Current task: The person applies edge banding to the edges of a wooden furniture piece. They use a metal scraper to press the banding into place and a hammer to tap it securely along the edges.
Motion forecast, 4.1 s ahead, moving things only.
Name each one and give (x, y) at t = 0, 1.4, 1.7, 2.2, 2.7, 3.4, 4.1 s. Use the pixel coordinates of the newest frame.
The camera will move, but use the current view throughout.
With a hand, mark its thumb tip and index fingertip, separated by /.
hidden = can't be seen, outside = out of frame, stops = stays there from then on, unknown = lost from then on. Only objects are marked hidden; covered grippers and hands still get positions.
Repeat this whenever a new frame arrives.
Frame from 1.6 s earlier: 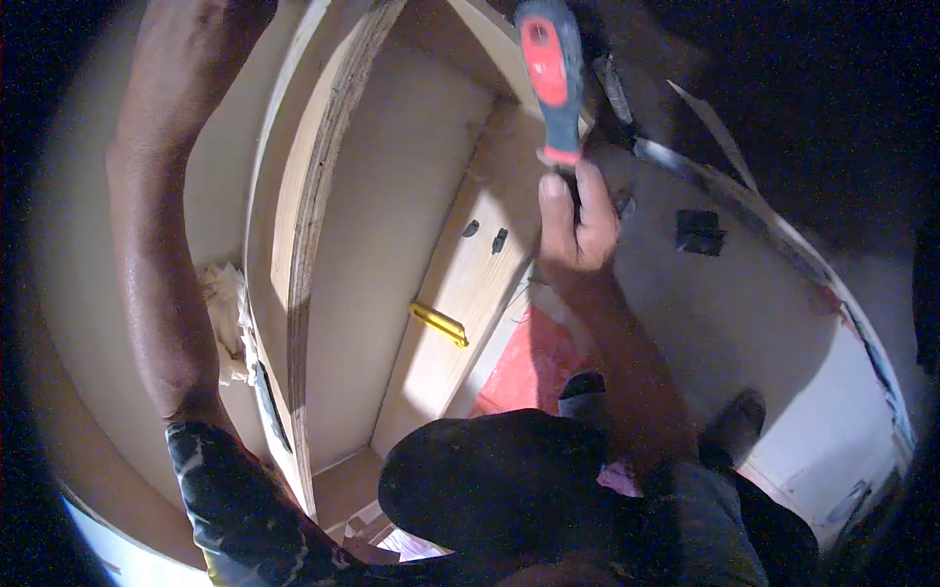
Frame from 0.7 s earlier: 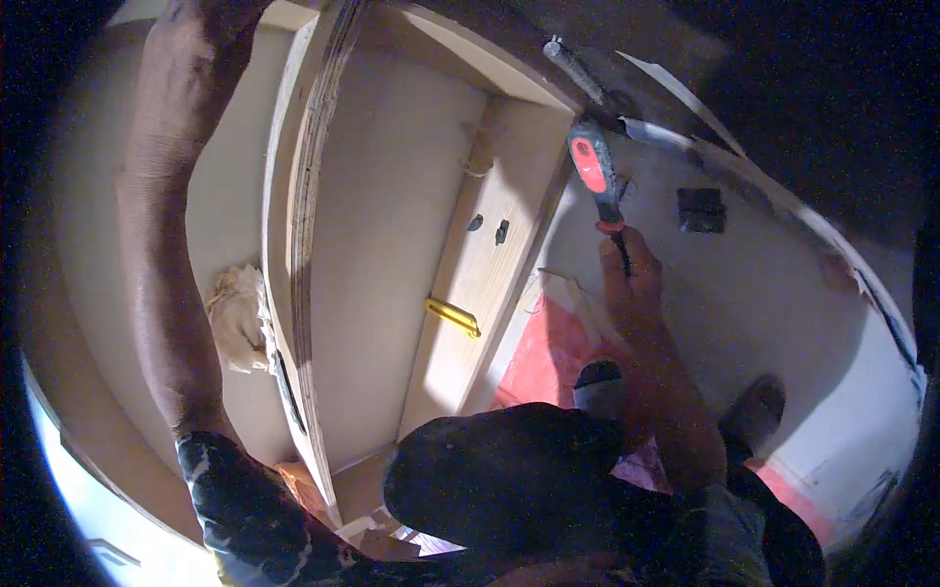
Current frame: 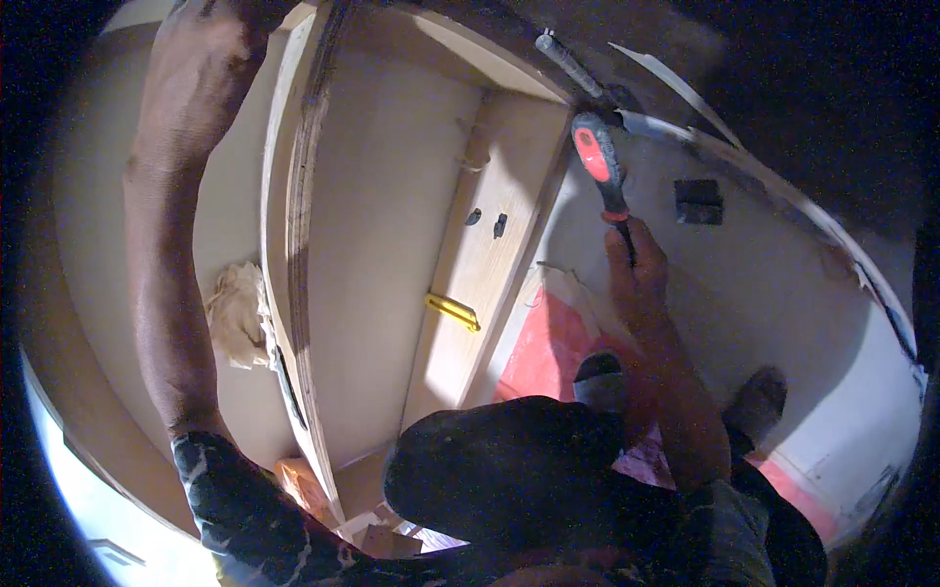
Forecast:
file with red and black handle: (623, 232) (478, 106) (455, 108) (473, 125) (538, 139) (452, 121) (621, 262)
left hand: outside outside outside outside outside outside (415, 299)/(436, 256)
right hand: (610, 232)/(607, 213) (476, 122)/(478, 100) (451, 127)/(453, 113) (451, 132)/(452, 126) (520, 153)/(485, 134) (448, 145)/(450, 132) (619, 273)/(621, 254)

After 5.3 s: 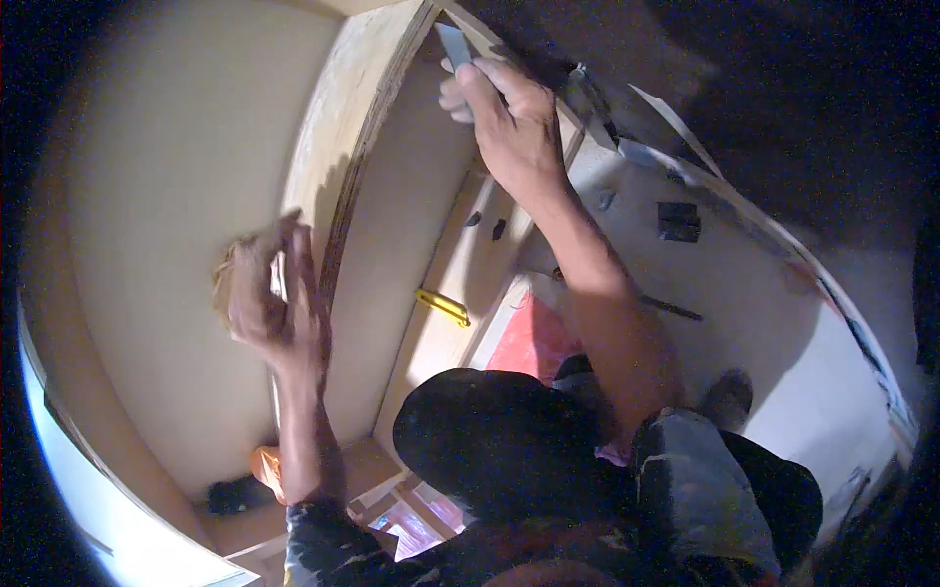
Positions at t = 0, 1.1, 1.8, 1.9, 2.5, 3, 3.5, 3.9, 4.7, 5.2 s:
file with red and black handle: (634, 298) (634, 298) (634, 298) (634, 298) (634, 298) (634, 298) (634, 298) (634, 298) (631, 306) (586, 266)
flat metal scraper blade: (458, 56) (407, 72) (416, 68) (410, 65) (405, 67) (408, 65) (467, 109) (496, 233) hidden hidden
left hand: (329, 230)/(316, 204) (295, 204)/(310, 194) (291, 201)/(304, 190) (289, 203)/(300, 192) (289, 201)/(303, 188) (294, 201)/(304, 190) (389, 238)/(400, 221) (480, 229)/(510, 230) outside outside
right hand: (454, 75)/(443, 77) (413, 54)/(412, 56) (414, 50)/(411, 64) (409, 49)/(408, 70) (405, 43)/(416, 48) (412, 41)/(412, 48) (450, 161)/(436, 165) (498, 247)/(482, 256) (609, 296)/(606, 282) (570, 271)/(572, 258)

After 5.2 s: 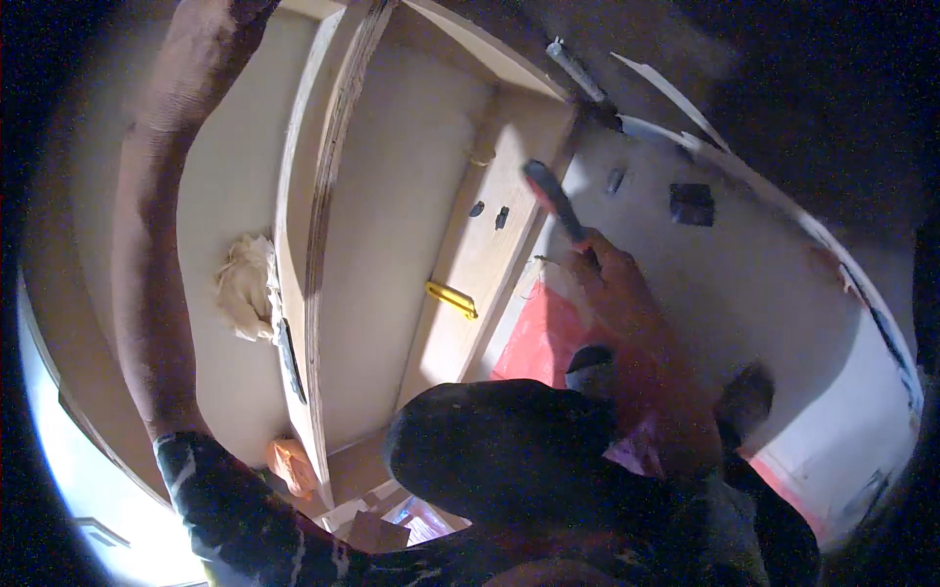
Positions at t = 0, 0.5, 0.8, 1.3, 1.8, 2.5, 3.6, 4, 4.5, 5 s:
file with red and black handle: (586, 252) (605, 251) (605, 249) (560, 198) (546, 173) (458, 92) (621, 158) (527, 104) (564, 114) (493, 99)
left hand: outside outside outside outside outside outside outside (322, 12)/(305, 13) outside outside
right hand: (571, 258)/(573, 244) (594, 247)/(601, 251) (594, 252)/(600, 245) (563, 209)/(561, 179) (547, 197)/(541, 156) (465, 118)/(463, 90) (558, 185)/(548, 144) (523, 146)/(513, 129) (536, 142)/(517, 135) (517, 138)/(522, 133)

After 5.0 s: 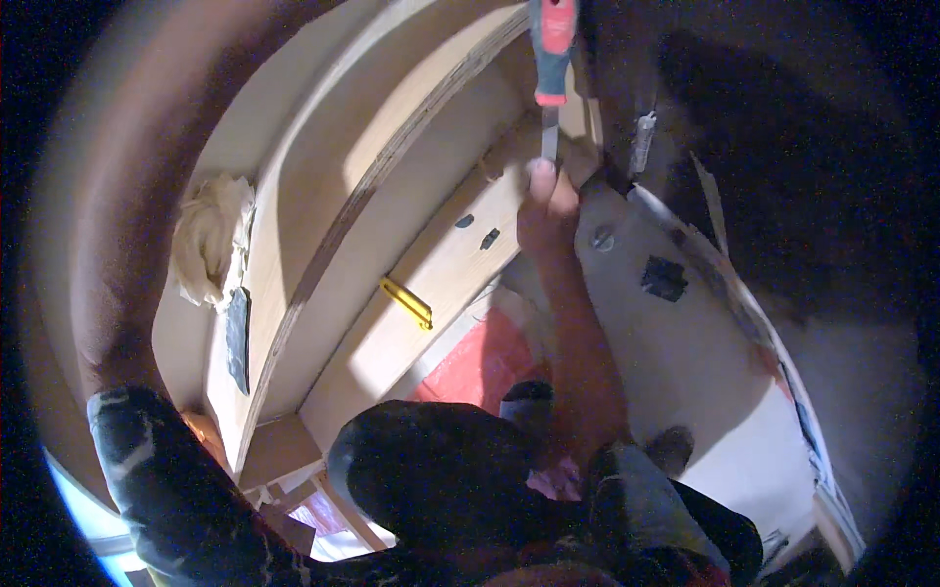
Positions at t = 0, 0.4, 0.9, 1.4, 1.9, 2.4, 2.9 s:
file with red and black handle: (549, 132) (563, 152) (568, 246) (602, 304) (639, 324) stops
flat metal scraper blade: hidden hidden hidden (447, 31) (519, 227) (544, 179) (510, 61)
left hand: outside outside outside (392, 97)/(413, 55) (506, 248)/(521, 245) (475, 267)/(495, 269) (345, 179)/(339, 141)
right hand: (549, 175)/(551, 170) (553, 187)/(549, 191) (557, 259)/(561, 255) (588, 301)/(596, 293) (550, 256)/(515, 242) (526, 208)/(505, 191) (515, 58)/(499, 62)

